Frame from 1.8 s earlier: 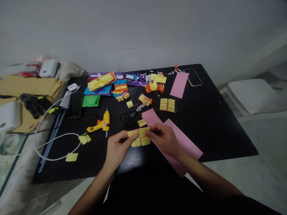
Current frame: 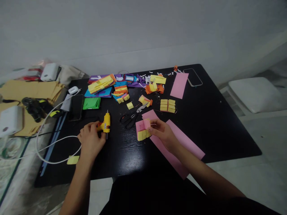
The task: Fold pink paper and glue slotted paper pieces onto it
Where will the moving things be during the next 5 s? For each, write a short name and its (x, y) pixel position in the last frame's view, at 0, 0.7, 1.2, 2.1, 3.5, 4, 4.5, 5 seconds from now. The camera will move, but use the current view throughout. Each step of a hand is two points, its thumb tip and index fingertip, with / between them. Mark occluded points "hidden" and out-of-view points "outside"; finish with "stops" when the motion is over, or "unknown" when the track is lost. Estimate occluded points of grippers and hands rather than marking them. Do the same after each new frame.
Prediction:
folded pink paper with yellow slotted pieces: (144, 130) (144, 131) (139, 139) (138, 138) (141, 133) (141, 131) (144, 130) (143, 133)
yellow hot glue gun: (105, 124) (106, 138) (107, 133) (120, 133) (122, 141) (120, 144) (120, 146) (107, 129)
left hand: (102, 131)/(99, 123) (113, 140)/(114, 138) (123, 137)/(119, 133) (132, 138)/(124, 133) (125, 143)/(120, 152) (123, 146)/(116, 156) (122, 149)/(119, 153) (106, 135)/(106, 127)
right hand: (147, 129)/(149, 125) (146, 127)/(150, 125) (141, 139)/(143, 129) (134, 145)/(135, 131) (139, 132)/(143, 124) (140, 130)/(145, 122) (142, 128)/(148, 121) (142, 133)/(149, 125)

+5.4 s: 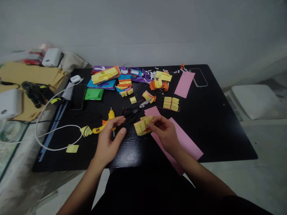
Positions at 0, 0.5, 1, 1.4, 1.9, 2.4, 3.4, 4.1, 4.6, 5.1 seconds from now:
folded pink paper with yellow slotted pieces: (144, 126) (142, 136) (143, 138) (143, 136) (142, 135) (142, 134) (141, 139) (143, 136) (140, 134) (141, 132)
left hand: (123, 128)/(123, 118) (139, 134)/(138, 131) (139, 132)/(139, 127) (140, 129)/(138, 125) (138, 131)/(136, 129) (139, 128)/(136, 129) (141, 132)/(138, 134) (141, 140)/(139, 129) (139, 137)/(137, 127) (138, 138)/(136, 130)
right hand: (147, 126)/(153, 123) (145, 133)/(144, 129) (145, 131)/(145, 125) (145, 131)/(147, 127) (146, 132)/(147, 129) (145, 132)/(149, 128) (141, 139)/(143, 131) (144, 136)/(145, 127) (144, 137)/(142, 124) (145, 132)/(144, 127)

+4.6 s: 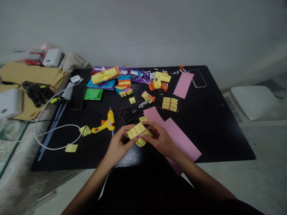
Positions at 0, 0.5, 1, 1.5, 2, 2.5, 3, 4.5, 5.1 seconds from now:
folded pink paper with yellow slotted pieces: (139, 134) (140, 132) (139, 128) (140, 127) (137, 125) (137, 126) (135, 133) (138, 143) (138, 144)
left hand: (138, 137)/(136, 127) (137, 138)/(135, 130) (135, 137)/(138, 135) (137, 136)/(138, 133) (139, 135)/(138, 126) (135, 132)/(133, 124) (133, 131)/(125, 116) (137, 141)/(136, 136) (137, 142)/(137, 136)
right hand: (142, 137)/(141, 124) (144, 132)/(143, 127) (141, 132)/(146, 127) (141, 131)/(143, 120) (143, 129)/(143, 123) (143, 130)/(144, 121) (144, 132)/(146, 125) (144, 137)/(140, 135) (142, 140)/(142, 138)

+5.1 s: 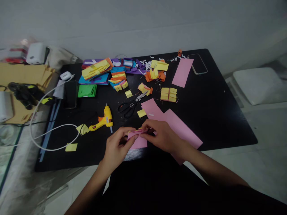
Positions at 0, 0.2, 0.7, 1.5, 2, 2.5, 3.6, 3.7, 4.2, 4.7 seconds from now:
yellow hot glue gun: (105, 119) (105, 119) (105, 119) (104, 118) (95, 123) (117, 142) (112, 143) (105, 141) (102, 124) (100, 124)
left hand: (136, 136)/(136, 131) (136, 136)/(135, 130) (122, 133)/(122, 125) (99, 124)/(99, 116) (99, 128)/(97, 127) (120, 146)/(119, 145) (114, 147)/(113, 141) (107, 144)/(106, 139) (99, 129)/(99, 121) (137, 139)/(137, 134)
right hand: (141, 134)/(141, 132) (141, 134)/(142, 134) (142, 135)/(139, 137) (146, 139)/(138, 140) (145, 136)/(141, 138) (144, 137)/(139, 138) (145, 136)/(142, 137) (146, 135)/(143, 137) (143, 134)/(141, 131) (140, 135)/(138, 134)

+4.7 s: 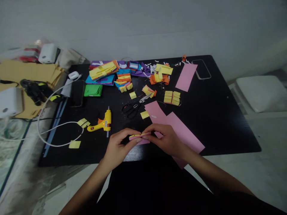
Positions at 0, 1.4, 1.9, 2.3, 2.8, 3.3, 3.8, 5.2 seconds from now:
left hand: (140, 139)/(140, 134) (134, 140)/(140, 129) (138, 139)/(140, 131) (135, 142)/(136, 133) (134, 142)/(138, 136) (129, 140)/(141, 135) (130, 141)/(136, 137) (137, 139)/(138, 134)
right hand: (143, 136)/(142, 135) (144, 140)/(137, 135) (142, 140)/(136, 135) (141, 134)/(136, 129) (141, 134)/(137, 128) (145, 130)/(141, 124) (150, 133)/(138, 127) (146, 137)/(140, 137)

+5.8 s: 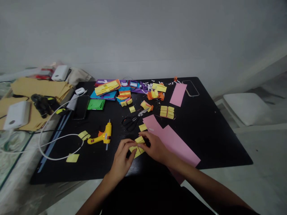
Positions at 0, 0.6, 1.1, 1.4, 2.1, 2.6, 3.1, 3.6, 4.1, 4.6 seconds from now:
folded pink paper with yellow slotted pieces: (138, 147) (171, 111) (167, 114) (163, 111) (167, 114) stops
left hand: (134, 148)/(137, 145) (133, 142)/(135, 141) (133, 142)/(136, 142) (133, 142)/(136, 142) (114, 145)/(113, 152) (130, 150)/(130, 155) (145, 156)/(146, 162) (143, 154)/(148, 157) (143, 154)/(147, 159) (142, 158)/(145, 163)
right hand: (139, 144)/(138, 135) (170, 107)/(171, 105) (166, 106)/(167, 103) (157, 109)/(163, 101) (172, 113)/(174, 114) (156, 142)/(157, 147) (144, 154)/(145, 158) (145, 152)/(145, 157) (146, 152)/(146, 157) (146, 156)/(146, 161)

